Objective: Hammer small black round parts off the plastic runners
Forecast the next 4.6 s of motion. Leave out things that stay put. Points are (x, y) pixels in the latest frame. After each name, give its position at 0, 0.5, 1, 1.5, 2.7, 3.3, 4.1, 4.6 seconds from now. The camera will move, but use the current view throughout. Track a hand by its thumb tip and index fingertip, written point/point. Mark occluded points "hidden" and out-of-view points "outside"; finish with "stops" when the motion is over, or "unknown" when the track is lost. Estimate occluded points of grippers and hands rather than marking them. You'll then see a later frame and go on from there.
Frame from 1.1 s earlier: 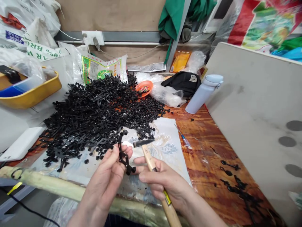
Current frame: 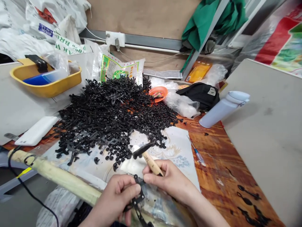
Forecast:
small wooden-handled hammer: (154, 166) (144, 160) (159, 160) (163, 161) (166, 164) (161, 165) (152, 171) (148, 163)
black branched plastic runner: (139, 197) (134, 185) (140, 183) (140, 182) (141, 183) (139, 181) (138, 183) (141, 199)
left hand: (144, 183)/(136, 198) (136, 171)/(132, 185) (145, 167)/(139, 179) (145, 167)/(139, 179) (145, 167)/(138, 179) (144, 168)/(137, 181) (142, 168)/(133, 181) (144, 183)/(135, 195)
right hand: (142, 174)/(144, 172) (144, 170)/(142, 169) (155, 167)/(152, 165) (162, 165)/(158, 169) (166, 169)/(160, 169) (166, 172)/(156, 164) (161, 181)/(150, 164) (146, 177)/(146, 174)

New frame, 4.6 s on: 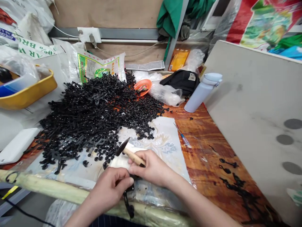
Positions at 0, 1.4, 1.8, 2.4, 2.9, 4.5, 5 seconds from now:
small wooden-handled hammer: (134, 158) (144, 150) (144, 151) (140, 158) (142, 152) hidden (175, 155)
black branched plastic runner: (128, 192) (118, 168) (121, 167) (121, 169) (119, 167) hidden hidden
left hand: (132, 177)/(123, 190) (124, 159)/(122, 167) (128, 158)/(124, 164) (127, 160)/(124, 165) (126, 159)/(122, 167) unknown
right hand: (132, 171)/(133, 168) (141, 159)/(138, 156) (141, 159)/(139, 157) (147, 163)/(136, 152) (144, 162)/(134, 152) (151, 138)/(149, 132) (122, 118)/(124, 117)

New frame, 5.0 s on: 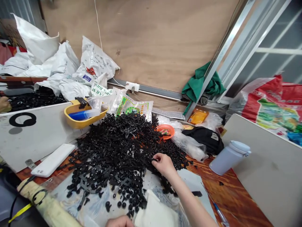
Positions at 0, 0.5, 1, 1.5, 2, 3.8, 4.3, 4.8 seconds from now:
black branched plastic runner: (152, 161) (187, 176) (179, 182) (177, 188) (169, 201) outside outside outside
black branched plastic runner: hidden hidden (164, 176) (162, 174) (141, 194) hidden hidden hidden
bunch of small black round parts: hidden hidden hidden hidden hidden (127, 198) (120, 191) (139, 202)
right hand: (151, 157)/(153, 156) (195, 173)/(193, 167) (187, 168)/(184, 165) (184, 168)/(182, 167) (180, 183)/(179, 182) (128, 209)/(132, 194) (127, 188)/(126, 193) (149, 209)/(148, 208)

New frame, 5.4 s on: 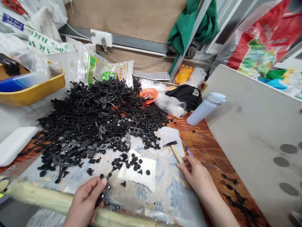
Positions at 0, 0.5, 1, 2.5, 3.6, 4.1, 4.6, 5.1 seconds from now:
small wooden-handled hammer: (180, 159) (170, 173) (169, 179) (166, 167) (166, 181) (159, 180) (153, 181) (148, 175)
black branched plastic runner: (106, 191) (123, 203) (126, 192) (136, 192) (136, 193) (138, 194) (137, 194) (146, 213)
left hand: (109, 178)/(102, 193) (126, 184)/(118, 203) (129, 179)/(123, 184) (139, 175)/(135, 188) (141, 176)/(134, 189) (142, 179)/(133, 192) (141, 178)/(131, 191) (149, 205)/(140, 213)
right hand: (180, 162)/(183, 161) (176, 181)/(171, 182) (165, 186)/(164, 189) (170, 175)/(170, 185) (170, 190)/(160, 174) (170, 194)/(157, 172) (166, 196)/(154, 173) (148, 195)/(144, 189)

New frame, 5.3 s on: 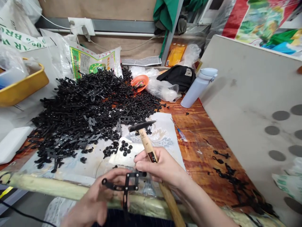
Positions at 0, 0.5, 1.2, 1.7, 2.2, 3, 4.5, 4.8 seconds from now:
small wooden-handled hammer: (153, 161) (140, 150) (147, 145) (146, 145) (144, 146) (152, 149) (133, 146) (141, 158)
black branched plastic runner: (129, 183) (119, 172) (119, 169) (122, 168) (123, 167) (119, 168) stops
left hand: (119, 197)/(129, 172) (126, 162)/(124, 179) (126, 157)/(126, 175) (129, 158)/(126, 172) (130, 159)/(125, 171) (128, 160)/(125, 172) (127, 159)/(125, 176) (129, 158)/(124, 175)
right hand: (134, 165)/(134, 163) (142, 158)/(139, 158) (142, 149)/(143, 154) (144, 151)/(149, 158) (148, 152)/(140, 144) (160, 158)/(149, 142) (134, 158)/(131, 151) (150, 163)/(140, 155)

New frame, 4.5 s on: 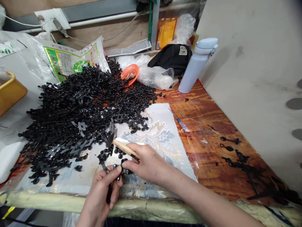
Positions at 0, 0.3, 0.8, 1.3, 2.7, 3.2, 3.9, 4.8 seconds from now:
small wooden-handled hammer: (125, 149) (135, 162) (137, 158) (138, 165) (125, 156) (141, 144) (139, 147) (132, 163)
black branched plastic runner: (115, 175) (113, 175) (112, 174) (114, 173) (107, 191) (115, 188) (118, 185) (119, 187)
left hand: (121, 163)/(121, 183) (122, 163)/(119, 182) (121, 163)/(117, 181) (121, 165)/(116, 176) (106, 175)/(109, 178) (114, 171)/(117, 174) (119, 170)/(121, 172) (118, 169)/(122, 177)
right hand: (128, 162)/(124, 155) (145, 166)/(134, 158) (147, 169)/(133, 156) (146, 171)/(136, 160) (128, 161)/(125, 164) (141, 156)/(138, 154) (135, 156)/(138, 161) (146, 171)/(131, 155)

